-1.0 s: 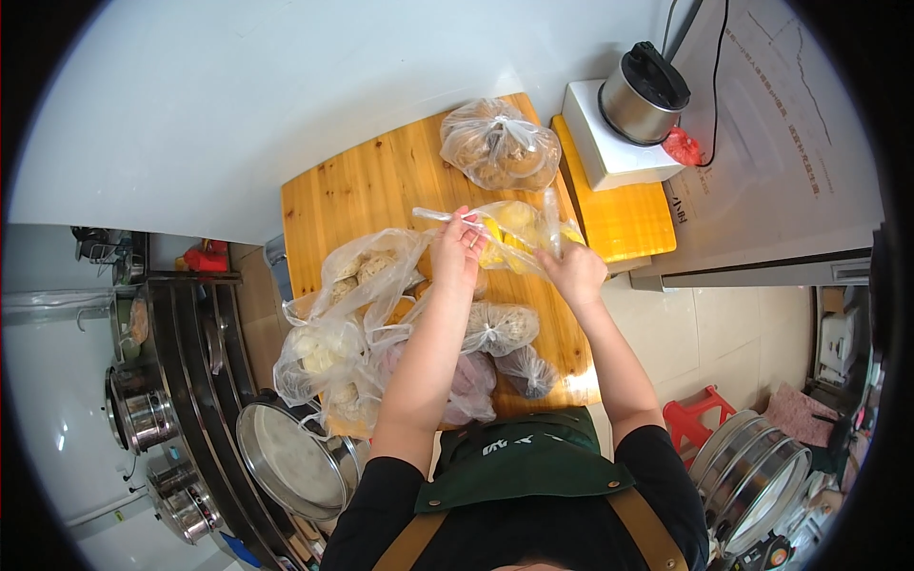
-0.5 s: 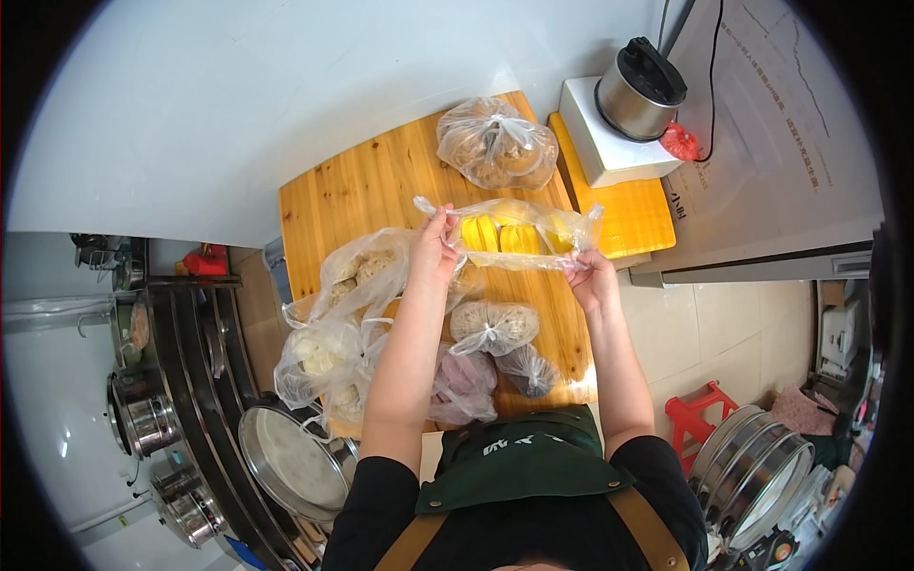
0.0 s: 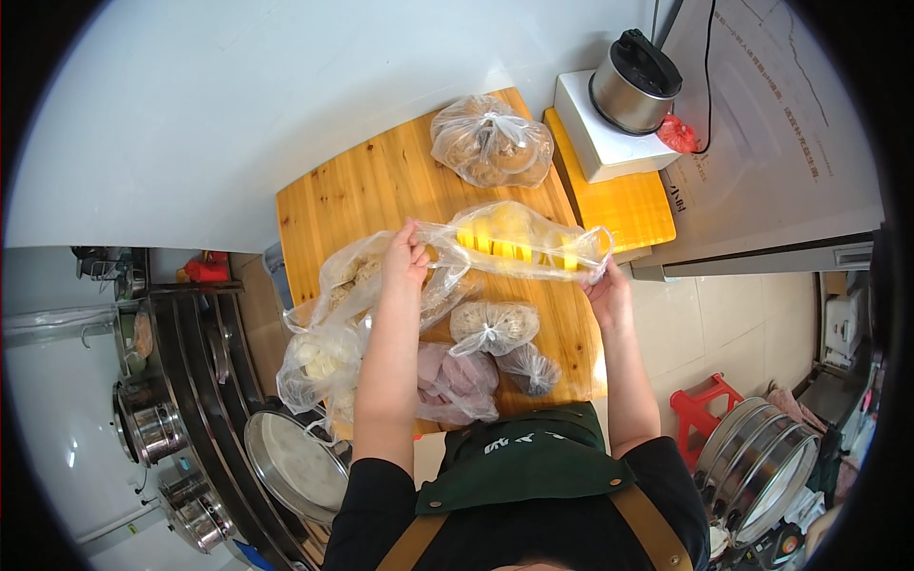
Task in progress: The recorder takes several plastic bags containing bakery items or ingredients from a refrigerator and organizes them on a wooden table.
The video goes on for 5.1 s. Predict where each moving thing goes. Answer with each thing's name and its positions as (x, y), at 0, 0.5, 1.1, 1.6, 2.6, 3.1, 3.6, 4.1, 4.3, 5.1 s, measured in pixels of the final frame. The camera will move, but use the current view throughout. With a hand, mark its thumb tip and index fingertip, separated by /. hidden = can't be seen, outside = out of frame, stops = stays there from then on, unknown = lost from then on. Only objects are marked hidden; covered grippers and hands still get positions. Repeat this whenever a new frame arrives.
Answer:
clear bag of round brown buns: (491, 144) (491, 144) (491, 144) (490, 140) (490, 153) (468, 166) stops
left hand: (406, 217)/(413, 223) (432, 219)/(429, 217) (464, 162)/(457, 154) (478, 138)/(483, 119) (437, 142)/(436, 142) (408, 164)/(397, 181) (419, 181)/(408, 183) (379, 175)/(389, 177) (350, 174)/(362, 173) (369, 196)/(360, 191)
right hand: (611, 256)/(598, 251) (579, 264)/(580, 272) (571, 283)/(570, 278) (537, 144)/(526, 122) (490, 154)/(483, 139) (483, 162)/(498, 154) (496, 155)/(515, 152) (549, 139)/(543, 137) (567, 142)/(562, 136) (589, 169)/(587, 166)

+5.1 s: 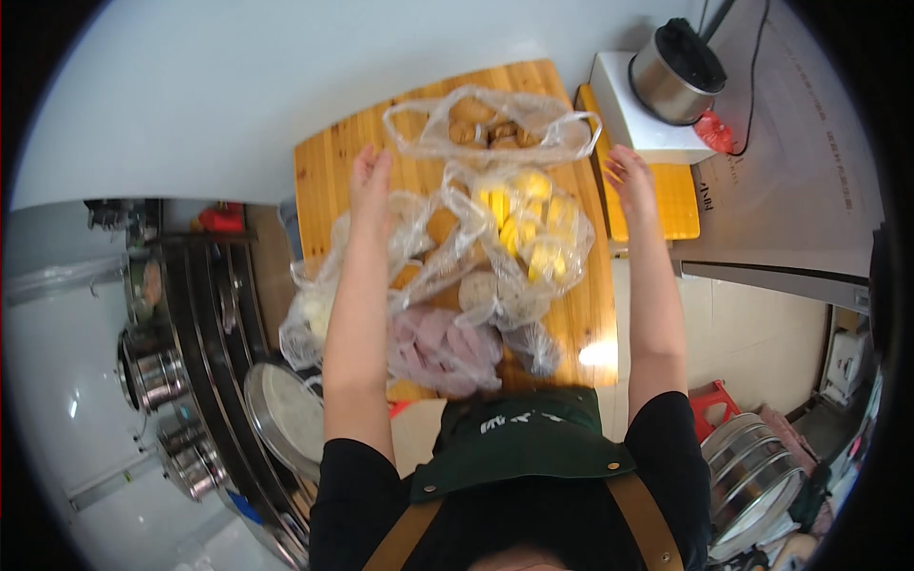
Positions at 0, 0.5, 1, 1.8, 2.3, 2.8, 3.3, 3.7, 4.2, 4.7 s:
small clear bag of dark purple buns: (533, 347) (533, 347) (533, 347) (533, 347) (533, 347) (533, 347) (541, 354) (546, 351) (557, 353) (555, 355)
left hand: (386, 154)/(378, 148) (460, 345)/(458, 333) (485, 312)/(489, 293) (476, 314)/(473, 307) (431, 299)/(433, 291) (455, 358)/(443, 348) (539, 361)/(543, 357) (545, 359)/(543, 359) (536, 364)/(528, 356) (539, 370)/(524, 374)
right hand: (620, 152)/(618, 148) (558, 341)/(561, 338) (512, 310)/(517, 304) (543, 312)/(536, 319) (538, 321)/(554, 318) (554, 335)/(556, 336) (571, 349)/(571, 347) (567, 365)/(578, 341) (583, 363)/(597, 339) (566, 363)/(581, 361)

